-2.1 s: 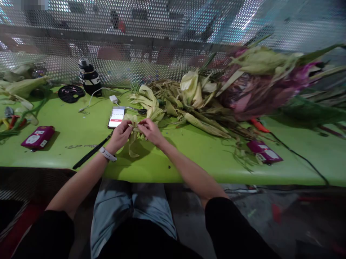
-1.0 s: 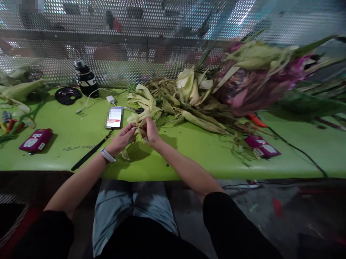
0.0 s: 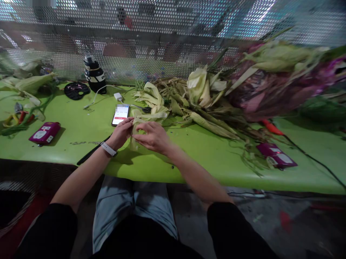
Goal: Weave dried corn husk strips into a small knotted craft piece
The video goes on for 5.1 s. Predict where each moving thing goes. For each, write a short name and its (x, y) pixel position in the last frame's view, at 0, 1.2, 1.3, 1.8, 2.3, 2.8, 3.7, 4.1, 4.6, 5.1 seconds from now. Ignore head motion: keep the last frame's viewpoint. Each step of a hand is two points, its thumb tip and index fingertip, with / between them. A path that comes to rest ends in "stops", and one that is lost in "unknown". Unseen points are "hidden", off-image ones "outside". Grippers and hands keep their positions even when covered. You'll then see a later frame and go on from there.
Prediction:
knotted corn husk strips: (136, 126) (137, 127) (137, 127) (137, 127) (136, 129) (140, 124) (147, 123) (146, 124) (143, 128) (141, 130)
left hand: (135, 123)/(135, 120) (138, 125)/(137, 127) (138, 125)/(137, 127) (138, 122)/(139, 125) (138, 123)/(137, 125) (135, 120)/(135, 124) (144, 129)/(145, 133) (143, 128)/(142, 130) (143, 130)/(140, 132) (142, 130)/(143, 128)
right hand: (137, 139)/(132, 136) (139, 141)/(137, 141) (139, 140)/(137, 141) (140, 138)/(136, 140) (139, 140)/(141, 140) (143, 132)/(147, 133) (153, 113)/(153, 118) (147, 115)/(150, 118) (154, 125)/(156, 125) (147, 121)/(148, 123)

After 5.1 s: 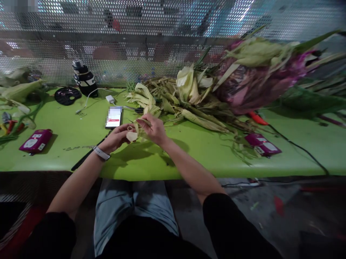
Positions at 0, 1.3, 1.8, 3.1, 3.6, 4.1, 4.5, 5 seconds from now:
knotted corn husk strips: (134, 131) (139, 124) (136, 123) (135, 129) (137, 130) (137, 132) (133, 120) (140, 126)
left hand: (134, 131)/(135, 129) (130, 125)/(127, 126) (128, 124)/(125, 125) (136, 131)/(131, 129) (138, 135)/(134, 132) (134, 130)/(138, 131) (125, 119)/(126, 121) (132, 127)/(134, 126)
right hand: (138, 122)/(140, 124) (147, 118)/(149, 107) (154, 117)/(148, 108) (137, 128)/(140, 128) (140, 128)/(138, 127) (138, 128)/(136, 124) (142, 114)/(142, 127) (141, 116)/(139, 118)

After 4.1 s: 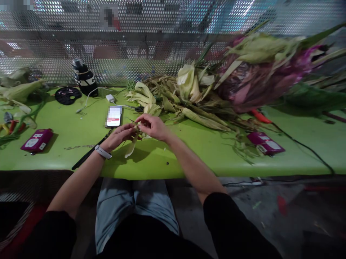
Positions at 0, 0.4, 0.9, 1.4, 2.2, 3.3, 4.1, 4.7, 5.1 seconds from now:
knotted corn husk strips: (136, 131) (133, 119) (140, 125) (141, 125) (140, 127) (140, 129) (138, 130) (139, 128) (138, 127)
left hand: (134, 129)/(137, 129) (124, 118)/(126, 120) (132, 126)/(134, 125) (133, 130)/(133, 131) (134, 128)/(128, 125) (133, 127)/(128, 127) (133, 129)/(133, 127) (136, 132)/(134, 129) (132, 131)/(135, 128)
right hand: (138, 127)/(136, 123) (142, 113)/(142, 126) (141, 114)/(139, 117) (148, 106)/(148, 115) (138, 115)/(139, 122) (141, 126)/(141, 123) (139, 128)/(139, 124) (141, 121)/(141, 118) (135, 120)/(137, 122)

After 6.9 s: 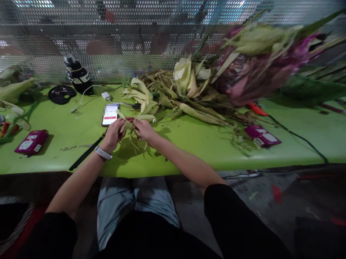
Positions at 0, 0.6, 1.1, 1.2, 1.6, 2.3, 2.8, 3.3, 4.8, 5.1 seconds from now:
knotted corn husk strips: (130, 125) (134, 124) (135, 124) (132, 125) (134, 124) (136, 122) (137, 119) (135, 120) (138, 124) (139, 126)
left hand: (126, 121)/(130, 122) (125, 119)/(128, 123) (129, 124)/(134, 123) (125, 122)/(132, 124) (132, 127)/(135, 122) (132, 125)/(134, 121) (135, 120)/(134, 117) (130, 118)/(129, 119) (140, 131)/(139, 117) (140, 131)/(139, 116)
right hand: (131, 118)/(133, 127) (139, 109)/(132, 114) (135, 111)/(131, 120) (134, 113)/(130, 121) (133, 114)/(132, 122) (135, 112)/(135, 117) (137, 108)/(137, 113) (136, 112)/(137, 116) (136, 110)/(139, 120) (132, 118)/(134, 121)

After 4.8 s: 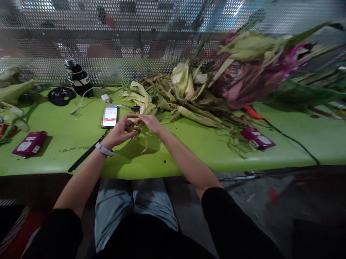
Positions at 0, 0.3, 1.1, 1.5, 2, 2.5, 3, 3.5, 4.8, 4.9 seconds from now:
knotted corn husk strips: (137, 126) (138, 128) (137, 127) (134, 132) (130, 126) (131, 121) (129, 124) (126, 128) (135, 123) (135, 123)
left hand: (139, 133)/(138, 119) (139, 133)/(138, 119) (136, 127)/(137, 130) (140, 130)/(139, 127) (132, 120)/(130, 119) (128, 118)/(127, 116) (129, 117)/(127, 116) (118, 107)/(126, 115) (134, 124)/(132, 117) (133, 122)/(130, 123)
right hand: (136, 112)/(138, 123) (131, 120)/(134, 123) (136, 112)/(135, 119) (137, 112)/(138, 113) (128, 129)/(135, 132) (131, 122)/(135, 125) (123, 133)/(127, 138) (127, 137)/(134, 141) (136, 114)/(135, 116) (139, 112)/(138, 113)

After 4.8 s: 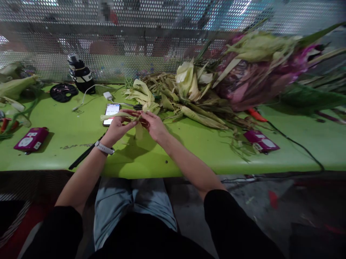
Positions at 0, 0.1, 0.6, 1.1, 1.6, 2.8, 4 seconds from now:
left hand: (137, 123)/(135, 115) (135, 120)/(132, 121) (138, 123)/(137, 124) (139, 123)/(138, 123) (139, 124)/(137, 128) (136, 122)/(133, 122) (137, 122)/(135, 124)

